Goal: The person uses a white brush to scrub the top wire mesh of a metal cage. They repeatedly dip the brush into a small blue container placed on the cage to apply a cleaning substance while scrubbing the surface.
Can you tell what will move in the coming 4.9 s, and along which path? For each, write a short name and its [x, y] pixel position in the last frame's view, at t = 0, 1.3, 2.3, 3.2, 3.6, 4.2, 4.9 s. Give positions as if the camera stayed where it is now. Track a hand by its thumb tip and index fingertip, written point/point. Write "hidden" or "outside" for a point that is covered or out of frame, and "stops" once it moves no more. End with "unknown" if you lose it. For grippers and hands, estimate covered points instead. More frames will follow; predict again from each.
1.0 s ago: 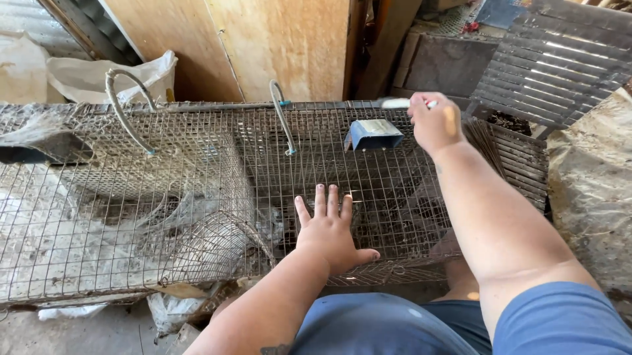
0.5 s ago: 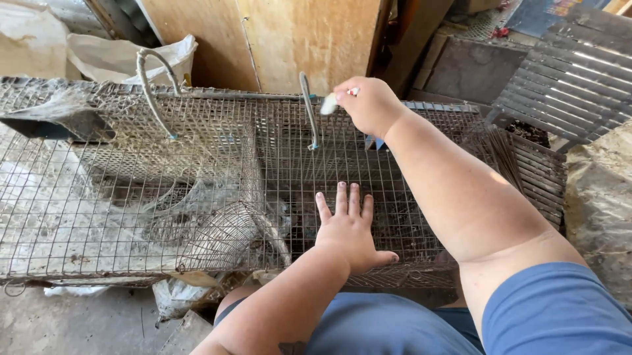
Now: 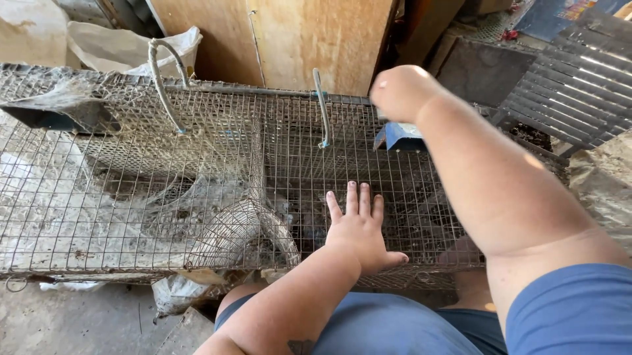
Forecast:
white-handled paint brush: [380, 102] [353, 135] [448, 142] [483, 172] [472, 170] [507, 121] hidden
right hand: [383, 93]/[388, 112] [363, 139]/[358, 133] [472, 156]/[468, 147] [481, 185]/[480, 177] [495, 168]/[481, 177] [517, 111]/[512, 113] [490, 99]/[488, 102]

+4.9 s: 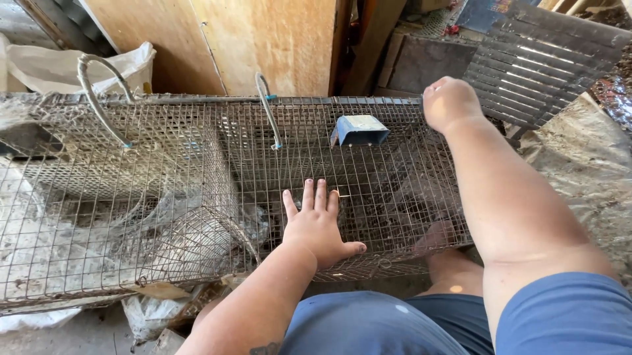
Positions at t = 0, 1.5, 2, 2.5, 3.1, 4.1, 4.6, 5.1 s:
white-handled paint brush: hidden [334, 87] [331, 90] [328, 92] [336, 101] [321, 91] [347, 96] [376, 95]
right hand: [431, 89]/[432, 93] [348, 70]/[343, 74] [395, 96]/[405, 103] [337, 79]/[334, 81] [331, 93]/[331, 96] [338, 80]/[333, 80] [355, 107]/[349, 102] [377, 83]/[380, 90]

